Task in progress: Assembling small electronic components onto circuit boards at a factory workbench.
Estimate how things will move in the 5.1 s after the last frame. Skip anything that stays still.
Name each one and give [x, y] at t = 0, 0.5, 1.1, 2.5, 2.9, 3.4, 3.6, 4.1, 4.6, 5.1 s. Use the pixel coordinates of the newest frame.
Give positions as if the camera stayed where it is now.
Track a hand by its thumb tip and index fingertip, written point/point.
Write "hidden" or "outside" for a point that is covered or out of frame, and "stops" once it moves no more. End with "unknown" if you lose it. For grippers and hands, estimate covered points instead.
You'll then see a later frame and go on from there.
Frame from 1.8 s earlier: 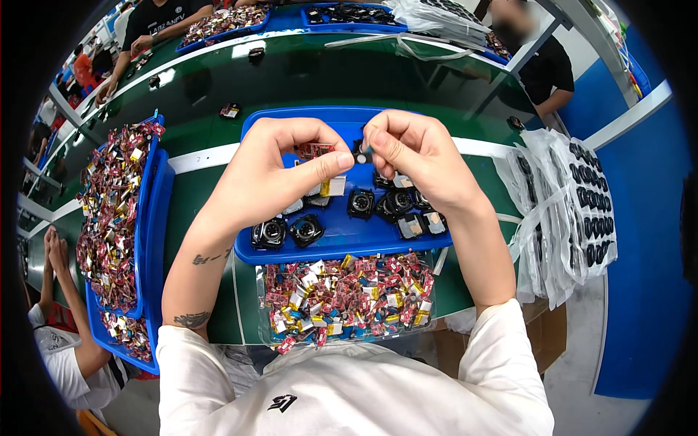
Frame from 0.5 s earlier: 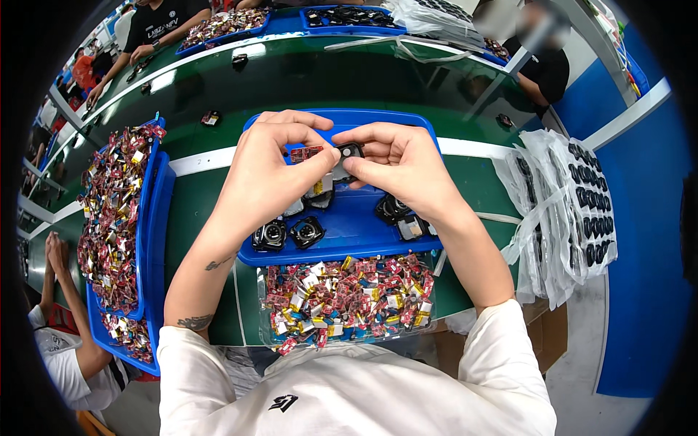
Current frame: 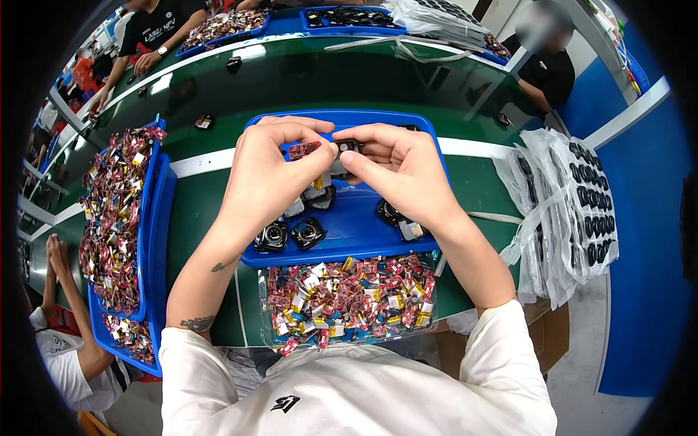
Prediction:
red circuit board with battery: [304, 149] [351, 145] [359, 142] [282, 105] [217, 119] stops
black plastic watch housing: [346, 156] [367, 142] [373, 138] [290, 104] [221, 116] stops
red circuit board with battery: hidden hidden hidden hidden [356, 245] [354, 176] [353, 174] [347, 153] [335, 145] [317, 147]
left hand: [331, 150]/[328, 146] [335, 151]/[327, 147] [344, 152]/[338, 150] [284, 92]/[272, 90] [347, 163]/[343, 157] [340, 174]/[337, 165] [338, 172]/[345, 156] [318, 156]/[314, 145] [326, 151]/[314, 143] [342, 152]/[338, 142]
right hand: [345, 156]/[335, 140] [370, 135]/[363, 123] [367, 137]/[364, 125] [342, 274]/[346, 262] [361, 243]/[357, 237] [366, 185]/[353, 143] [366, 180]/[352, 137] [366, 162]/[361, 138] [369, 158]/[359, 139] [368, 147]/[371, 143]

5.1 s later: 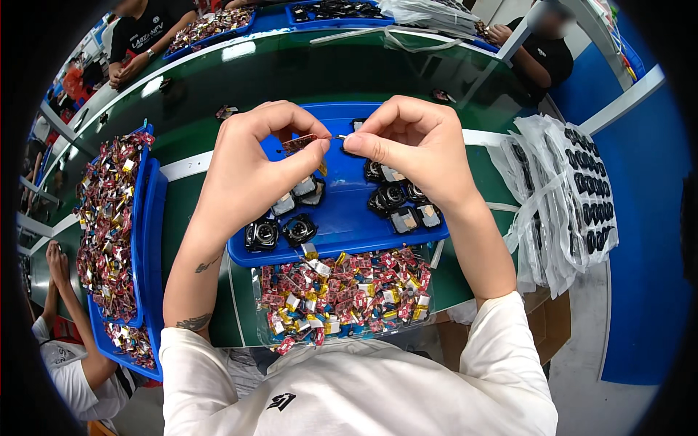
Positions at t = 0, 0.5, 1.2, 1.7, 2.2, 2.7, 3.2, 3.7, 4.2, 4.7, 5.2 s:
red circuit board with battery: [300, 143] [312, 156] [276, 136] [293, 158] [292, 156] [317, 142] [321, 137] [331, 137] [308, 134] [306, 139] [302, 133]
black plastic watch housing: [393, 172] hidden hidden [343, 159] [335, 160] [350, 141] [351, 145] [354, 146] [353, 147] [348, 156] [350, 148]
left hand: [326, 147]/[322, 137] [341, 165]/[335, 168] [310, 144]/[305, 149] [322, 161]/[314, 158] [316, 158]/[311, 153] [322, 152]/[320, 138] [318, 144]/[317, 139] [327, 149]/[325, 141] [324, 133]/[317, 133] [324, 142]/[320, 140] [320, 139]/[317, 134]
right hand: [352, 141]/[355, 136] [375, 131]/[362, 149] [378, 163]/[382, 148] [332, 170]/[315, 145] [331, 168]/[320, 149] [352, 133]/[342, 123] [345, 132]/[329, 122] [349, 131]/[336, 125] [348, 145]/[333, 124] [351, 150]/[343, 132] [347, 145]/[341, 118]

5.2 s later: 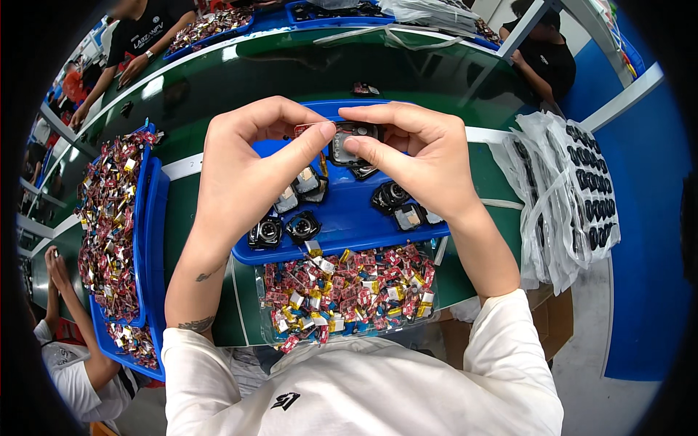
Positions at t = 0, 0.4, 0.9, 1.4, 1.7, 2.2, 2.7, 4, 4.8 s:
red circuit board with battery: [306, 130] [308, 139] [311, 152] [314, 166] [314, 166] [313, 167] [316, 143] [352, 138] [426, 100]
black plastic watch housing: [354, 144] [359, 153] [356, 160] [357, 162] [357, 164] [355, 170] [347, 153] [371, 130] [433, 99]
left hand: [325, 135]/[321, 131] [319, 151]/[333, 136] [321, 147]/[325, 143] [320, 155]/[324, 151] [317, 156]/[324, 152] [315, 156]/[321, 150] [319, 142]/[317, 133] [341, 148]/[338, 143] [301, 89]/[282, 132]
right hand: [352, 141]/[345, 114] [353, 153]/[341, 124] [351, 170]/[336, 138] [346, 172]/[333, 138] [347, 174]/[332, 141] [351, 157]/[329, 143] [353, 141]/[337, 125] [367, 133]/[374, 111] [430, 90]/[431, 91]

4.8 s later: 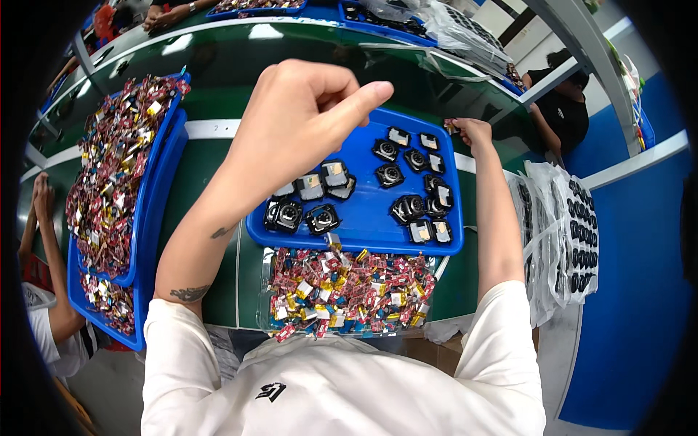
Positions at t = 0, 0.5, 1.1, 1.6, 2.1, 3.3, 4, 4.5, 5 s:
red circuit board with battery: hidden hidden [380, 194] [393, 175] [397, 179] [366, 152] [357, 125] [354, 128] [358, 158]
black plastic watch housing: [388, 174] [388, 174] [388, 174] [388, 174] [388, 174] [388, 174] [388, 174] [402, 147] [394, 174]
left hand: [383, 89]/[346, 121] [387, 86]/[358, 113] [379, 178]/[376, 175] [381, 164]/[364, 160] [387, 182]/[377, 170] [390, 172]/[386, 161] [392, 138]/[381, 141] [384, 138]/[376, 143] [381, 164]/[374, 162]
right hand: [454, 119]/[454, 119] [355, 244]/[360, 226] [389, 196]/[380, 189] [401, 187]/[401, 171] [395, 206]/[387, 173] [427, 158]/[417, 158] [397, 177]/[391, 144] [408, 138]/[394, 135] [393, 178]/[384, 152]

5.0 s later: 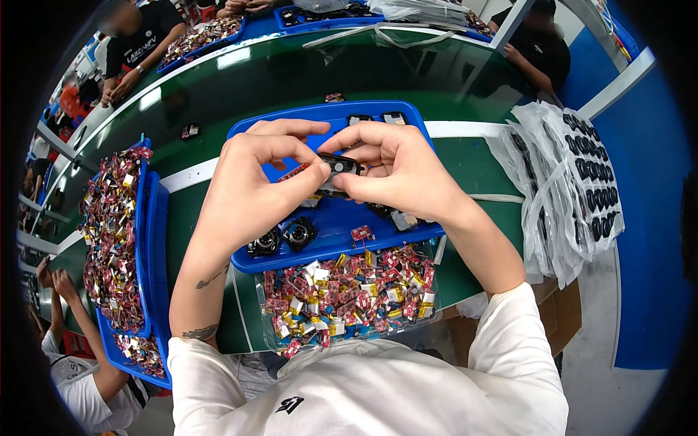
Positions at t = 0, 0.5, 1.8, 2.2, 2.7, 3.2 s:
red circuit board with battery: [297, 171] [297, 171] [334, 144] [349, 151] [342, 138] [390, 81]
black plastic watch housing: [340, 174] [340, 177] [360, 147] [368, 142] [347, 137] [391, 75]
left hand: [321, 169]/[317, 168] [320, 168]/[316, 167] [322, 160]/[311, 162] [336, 160]/[336, 169] [332, 146]/[328, 153] [294, 116]/[285, 119]
right hand: [340, 179]/[327, 154] [338, 175]/[320, 154] [360, 133]/[348, 119] [359, 142]/[357, 124] [352, 150]/[357, 126] [395, 76]/[395, 72]

